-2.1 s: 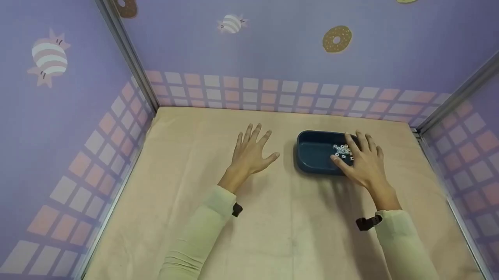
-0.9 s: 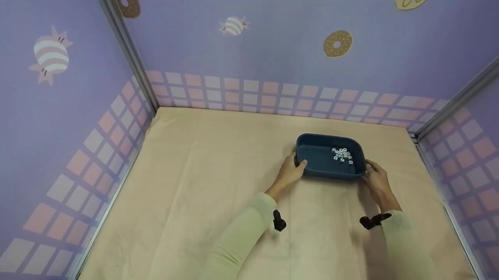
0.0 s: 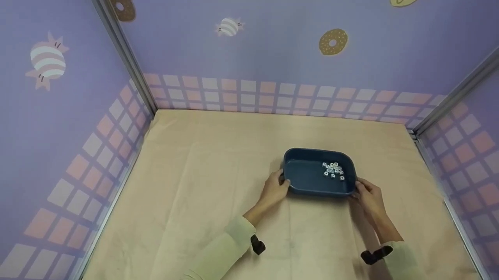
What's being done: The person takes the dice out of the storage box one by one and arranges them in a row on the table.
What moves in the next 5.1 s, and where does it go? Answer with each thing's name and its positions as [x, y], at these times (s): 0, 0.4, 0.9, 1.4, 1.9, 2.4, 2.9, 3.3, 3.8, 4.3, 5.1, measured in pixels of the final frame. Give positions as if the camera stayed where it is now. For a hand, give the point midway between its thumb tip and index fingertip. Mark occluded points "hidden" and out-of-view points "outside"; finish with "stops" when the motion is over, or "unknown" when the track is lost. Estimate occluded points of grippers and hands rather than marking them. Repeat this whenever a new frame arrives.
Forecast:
small white die: [326, 173] [326, 173] [326, 173] [326, 173] [326, 173] [326, 173] [326, 173] [326, 173] [322, 167] [316, 156] [272, 170]
left hand: [282, 171] [281, 173] [296, 159] [313, 163] [314, 167] [322, 164] [325, 167] [325, 169] [324, 167] [313, 158] [270, 168]
right hand: [353, 176] [352, 178] [350, 159] [346, 161] [345, 159] [349, 161] [350, 163] stops

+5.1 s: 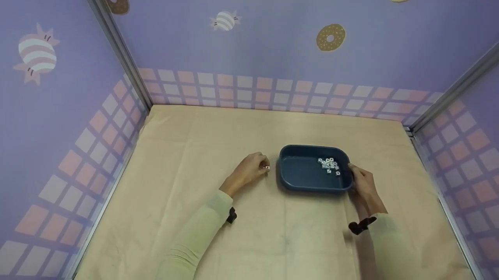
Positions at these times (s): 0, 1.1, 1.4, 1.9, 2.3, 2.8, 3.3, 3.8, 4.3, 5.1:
left hand: [267, 165] [264, 168] [272, 154] [312, 157] [320, 164] [323, 166] [332, 168] [334, 169] stops

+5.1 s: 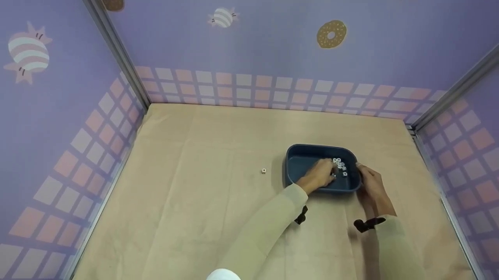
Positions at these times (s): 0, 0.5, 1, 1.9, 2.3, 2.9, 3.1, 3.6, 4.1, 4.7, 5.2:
small white die: [334, 175] [334, 165] [309, 159] [257, 170] stops
left hand: [333, 172] [334, 161] [307, 155] [255, 167] [259, 168] [262, 168] [263, 167] [263, 167] [293, 149] [326, 154] [328, 156]

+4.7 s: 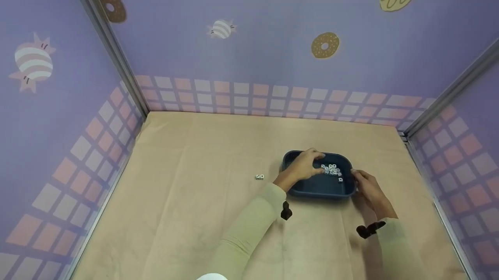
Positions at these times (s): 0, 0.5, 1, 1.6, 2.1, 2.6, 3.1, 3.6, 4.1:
small white die: hidden hidden hidden [319, 173] [315, 169] [278, 163] [255, 172] [255, 176] [256, 176]
left hand: [322, 160] [324, 162] [324, 166] [318, 171] [313, 165] [275, 161] [254, 168] [255, 172] [255, 174]

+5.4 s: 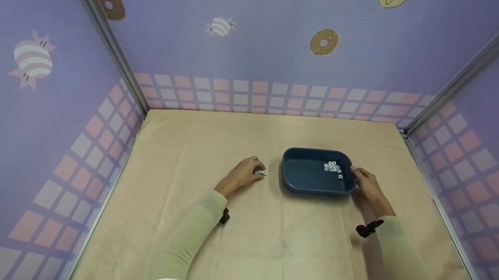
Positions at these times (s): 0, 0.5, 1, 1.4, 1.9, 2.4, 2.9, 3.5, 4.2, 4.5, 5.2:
small white die: hidden hidden hidden hidden hidden hidden hidden hidden [324, 174] [325, 168] [288, 160]
left hand: [262, 171] [262, 171] [259, 171] [262, 170] [288, 156] [318, 160] [324, 164] [326, 167] [323, 171] [325, 164] [287, 158]

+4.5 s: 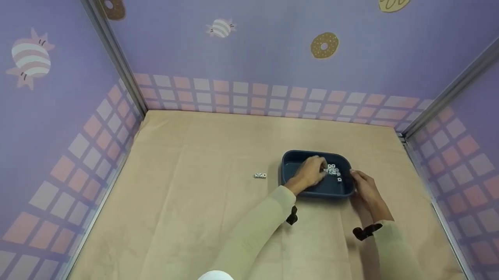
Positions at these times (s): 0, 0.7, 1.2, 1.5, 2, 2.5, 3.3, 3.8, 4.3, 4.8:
small white die: [324, 171] [287, 163] [252, 169] [252, 173] stops
left hand: [324, 167] [287, 160] [252, 167] [251, 172] [253, 172] [255, 173] [301, 160] [321, 163] [325, 166] [326, 170]

